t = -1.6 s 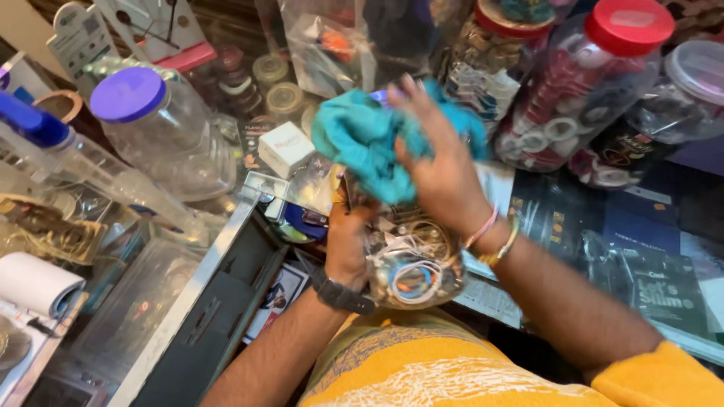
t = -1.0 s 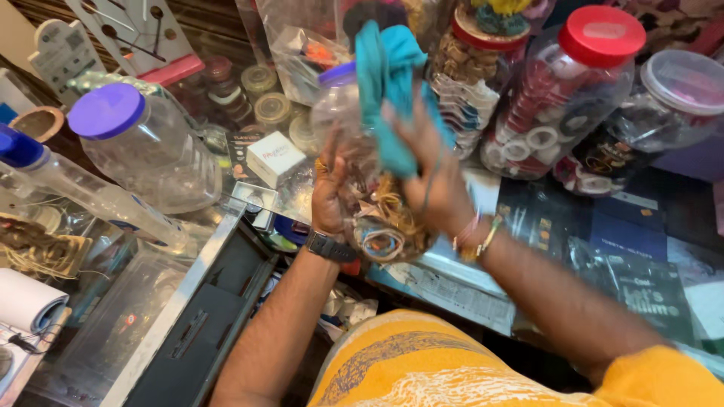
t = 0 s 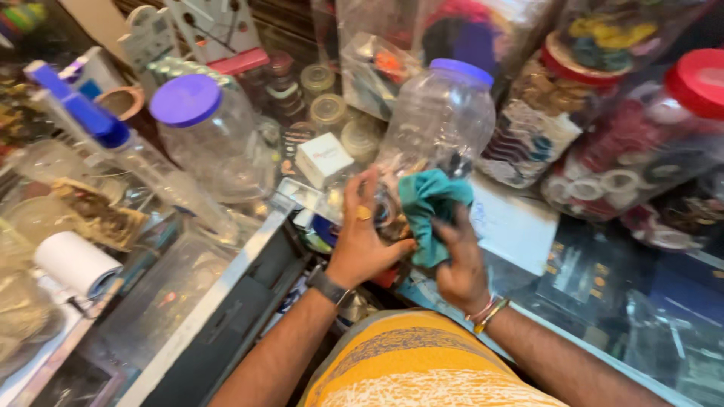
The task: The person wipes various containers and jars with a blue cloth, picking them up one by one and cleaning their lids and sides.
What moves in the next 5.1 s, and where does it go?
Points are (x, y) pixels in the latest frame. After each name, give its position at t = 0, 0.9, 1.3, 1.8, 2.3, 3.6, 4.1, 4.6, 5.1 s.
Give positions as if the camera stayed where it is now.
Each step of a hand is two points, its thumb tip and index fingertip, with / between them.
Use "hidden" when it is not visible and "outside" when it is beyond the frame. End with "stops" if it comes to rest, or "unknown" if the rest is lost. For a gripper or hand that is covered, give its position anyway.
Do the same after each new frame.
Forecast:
teal cloth: (432, 209) (446, 119) (414, 215) (413, 189) (497, 197) (504, 282) (574, 203) (404, 211) (374, 218)
clear purple-lidded jar of hair ties: (432, 147) (407, 151) (385, 146) (374, 154) (408, 155) (432, 168) (418, 167) (413, 163) (377, 148)
left hand: (409, 238)/(364, 162) (400, 242)/(365, 164) (373, 227)/(345, 166) (340, 214)/(329, 165) (362, 225)/(386, 194) (400, 254)/(423, 223) (419, 240)/(390, 188) (403, 251)/(357, 185) (377, 239)/(324, 185)
right hand: (447, 259)/(434, 218) (445, 133)/(481, 85) (420, 248)/(395, 203) (405, 219)/(406, 208) (453, 255)/(469, 202) (505, 243)/(511, 185) (491, 204)/(535, 151) (396, 223)/(399, 191) (352, 254)/(342, 230)

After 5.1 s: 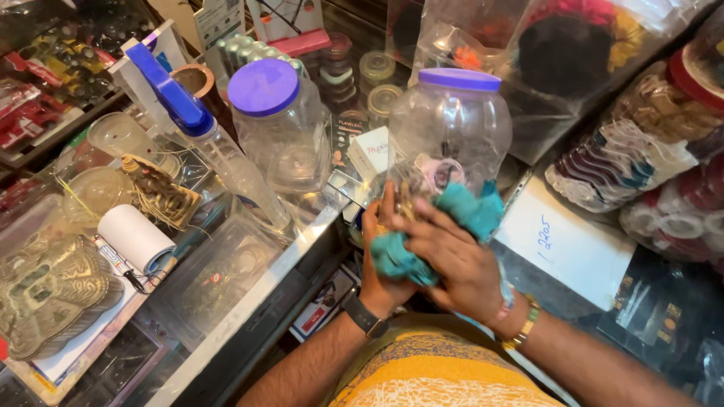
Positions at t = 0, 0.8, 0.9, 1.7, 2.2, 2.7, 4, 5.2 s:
teal cloth: (441, 232) (473, 221) (459, 143) (503, 218) (514, 204) (515, 171) (500, 212) (500, 212)
clear purple-lidded jar of hair ties: (447, 153) (428, 150) (448, 139) (518, 157) (441, 170) (428, 145) (388, 122) (388, 122)
red-lidded jar of red and white hair bands: (684, 209) (684, 209) (684, 209) (684, 209) (684, 209) (684, 209) outside outside
red-rimmed jar of brown clips and wavy hairpins: (633, 141) (633, 141) (633, 141) (633, 141) (633, 141) (633, 141) (644, 144) (594, 197)
left hand: (435, 250)/(385, 188) (442, 239)/(389, 170) (456, 242)/(407, 172) (479, 238)/(464, 180) (469, 252)/(407, 175) (455, 232)/(423, 173) (643, 195)/(608, 124) (591, 235)/(577, 173)
right hand: (412, 267)/(407, 242) (493, 231)/(499, 200) (458, 190)/(477, 148) (489, 248)/(497, 235) (502, 217)/(520, 190) (508, 175)/(504, 175) (713, 240)/outside (680, 316)/outside

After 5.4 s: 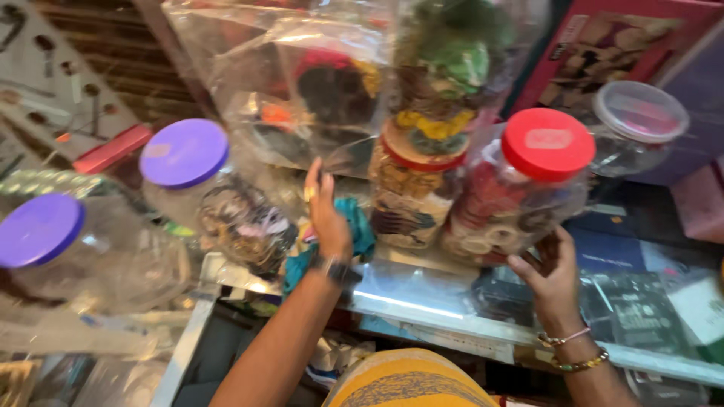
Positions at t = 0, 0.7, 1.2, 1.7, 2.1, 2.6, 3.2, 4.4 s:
clear-lidded jar with black label: (622, 136) (622, 136) (622, 136) (623, 144) (674, 215) (692, 227) outside outside
clear plastic bag of hair accessories: (294, 90) (308, 84) (465, 96) (538, 88) (581, 95) (647, 92) outside outside
left hand: (325, 181)/(320, 163) (260, 109)/(241, 119) (339, 126)/(358, 140) (345, 136)/(368, 144) (391, 138)/(403, 137) (452, 98)/(464, 101) (475, 92)/(487, 96) (422, 100)/(434, 95)
right hand: (511, 260)/(543, 221) (488, 263)/(524, 228) (499, 269)/(541, 233) (566, 183)/(692, 168) (613, 237)/outside (622, 248)/outside outside unknown

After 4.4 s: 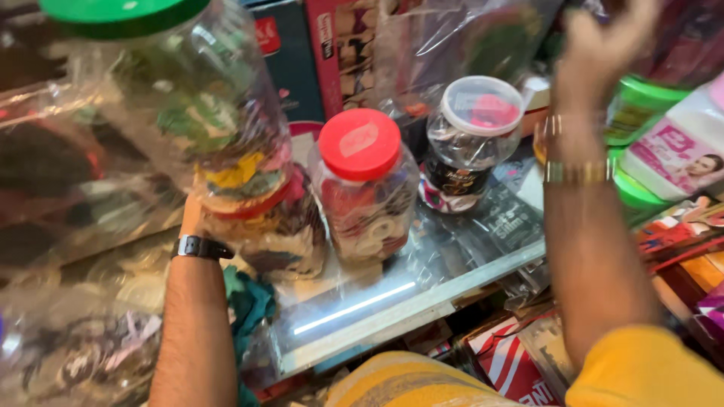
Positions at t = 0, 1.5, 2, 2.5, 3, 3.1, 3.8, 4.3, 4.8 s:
red-lidded jar of red and white hair bands: (364, 190) (421, 150) (457, 116) (431, 139) stops
red-rimmed jar of brown clips and wavy hairpins: (269, 226) (269, 226) (269, 226) (269, 226) (340, 229) (389, 227) (328, 158) (348, 146) (325, 153)
green-lidded jar of colourful scrunchies: (187, 90) (187, 90) (187, 90) (187, 90) (250, 141) (323, 135) (282, 45) (310, 34) (291, 112)
left hand: (224, 149)/(237, 134) (426, 233)/(385, 200) (443, 187)/(407, 143) (267, 238)/(95, 212) (295, 205)/(215, 123) (370, 212)/(305, 140) (317, 100)/(214, 40) (336, 92)/(248, 40) (303, 198)/(255, 174)

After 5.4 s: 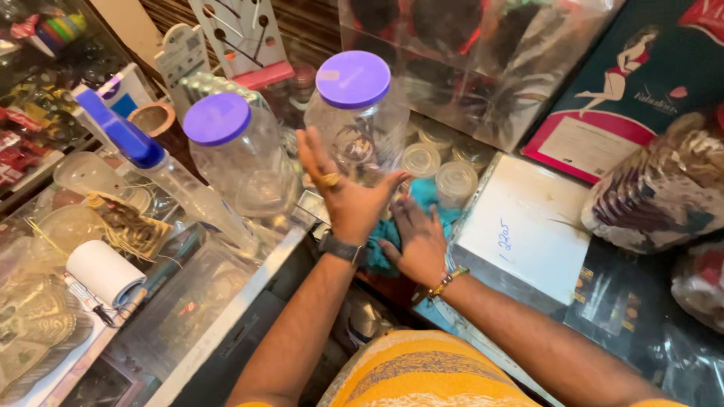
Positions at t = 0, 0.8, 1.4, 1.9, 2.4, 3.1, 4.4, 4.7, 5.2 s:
teal cloth: (409, 224) (521, 71) (546, 156) (636, 182) (701, 246) outside outside outside outside
clear purple-lidded jar of hair ties: (356, 124) (467, 145) (455, 122) (519, 173) (538, 190) (683, 256) outside outside outside
left hand: (403, 175)/(305, 134) (485, 204)/(442, 132) (468, 175)/(397, 96) (517, 187)/(467, 113) (515, 207)/(513, 157) (616, 261)/(635, 179) (647, 305)/(656, 210) (669, 314)/(709, 229) (683, 331)/(721, 233)
right hand: (384, 247)/(397, 205) (483, 75)/(483, 60) (473, 202)/(481, 181) (545, 233)/(544, 199) (587, 250)/(603, 206) (663, 374)/(691, 340) outside outside outside

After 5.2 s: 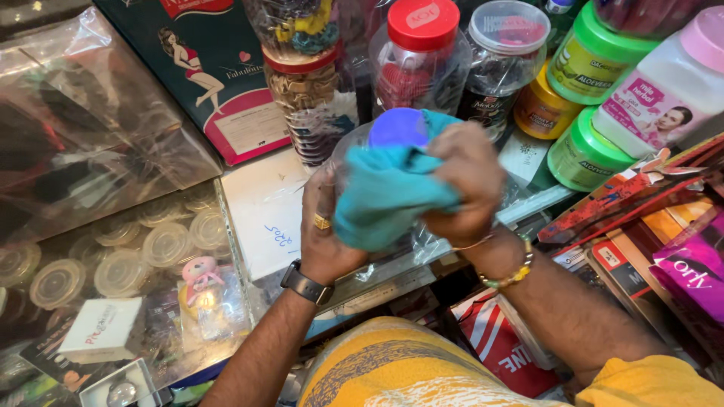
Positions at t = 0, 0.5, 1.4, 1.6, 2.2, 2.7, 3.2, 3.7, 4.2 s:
teal cloth: (390, 187) (460, 132) (507, 241) (498, 245) (486, 204) (279, 313) outside outside outside
clear purple-lidded jar of hair ties: (387, 170) (361, 170) (622, 53) (600, 70) (508, 140) hidden hidden hidden hidden
left hand: (381, 225)/(319, 168) (363, 211)/(334, 175) (601, 137)/(536, 50) (589, 151)/(530, 74) (470, 167)/(468, 138) (283, 332)/(267, 324) outside outside outside
right hand: (426, 176)/(428, 170) (416, 169)/(411, 153) (534, 223)/(514, 231) (525, 219)/(513, 224) (526, 181)/(478, 183) (286, 289)/(268, 295) outside outside outside

